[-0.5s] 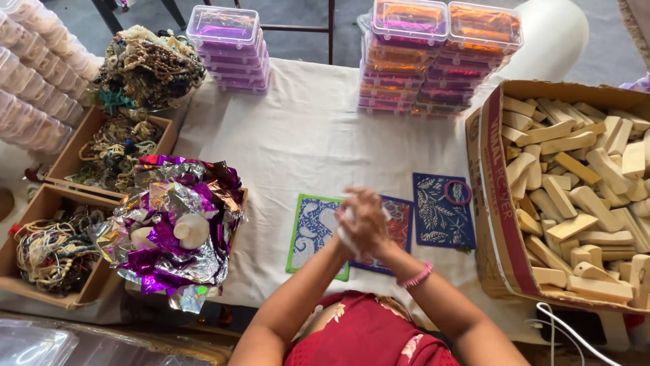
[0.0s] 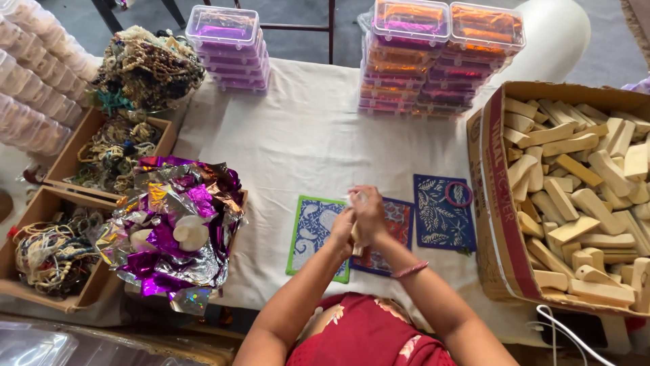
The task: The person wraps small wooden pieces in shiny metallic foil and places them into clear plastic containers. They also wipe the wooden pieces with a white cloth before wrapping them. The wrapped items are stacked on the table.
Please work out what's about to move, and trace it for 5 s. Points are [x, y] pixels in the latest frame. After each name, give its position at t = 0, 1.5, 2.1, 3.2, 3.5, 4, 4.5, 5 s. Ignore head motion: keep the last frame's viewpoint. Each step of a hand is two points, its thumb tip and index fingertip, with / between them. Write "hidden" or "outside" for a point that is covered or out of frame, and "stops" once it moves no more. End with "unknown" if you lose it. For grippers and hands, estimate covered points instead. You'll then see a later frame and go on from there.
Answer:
white cloth: [353, 200] [353, 235] [354, 226] [377, 181] [354, 224] [362, 183] [360, 177] [339, 245]
small wooden block: hidden [335, 198] [349, 196] [336, 214] stops
small wooden block: [357, 242] hidden hidden hidden [350, 192] hidden hidden hidden
left hand: [354, 205]/[365, 199] [335, 188]/[332, 179] [341, 193]/[348, 190] [359, 196]/[375, 194] [341, 187]/[341, 174] [355, 197]/[368, 189] [363, 202]/[370, 192] [364, 201]/[374, 196]
right hand: [355, 194]/[352, 194] [357, 217]/[356, 205] [349, 207]/[349, 200] [378, 183]/[381, 164] [356, 204]/[347, 202] [356, 186]/[372, 157] [374, 187]/[365, 184] [346, 210]/[356, 205]

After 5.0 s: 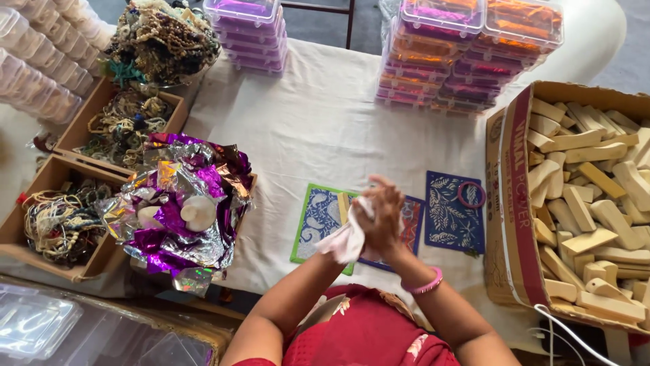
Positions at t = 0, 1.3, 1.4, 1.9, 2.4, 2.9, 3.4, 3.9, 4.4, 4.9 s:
white cloth: [345, 237] [371, 184] [372, 181] [377, 162] [381, 166] [363, 183] [367, 182] [373, 190] [386, 211] [359, 193]
small wooden block: [343, 208] [364, 206] [365, 200] [364, 189] [358, 185] hidden hidden hidden [352, 201] hidden
left hand: [373, 194]/[383, 189] [365, 189]/[373, 186] [362, 182]/[374, 176] [362, 175]/[372, 167] [358, 175]/[363, 173] [360, 176]/[368, 167] [350, 172]/[368, 170] [369, 183]/[379, 180] [349, 191]/[343, 182] [358, 179]/[370, 167]
right hand: [355, 203]/[365, 197] [374, 165]/[378, 152] [377, 166]/[380, 148] [382, 164]/[377, 153] [369, 175]/[367, 164] [352, 194]/[351, 179] [339, 201]/[342, 181] [357, 197]/[358, 183] [369, 211]/[378, 190] [353, 193]/[360, 168]

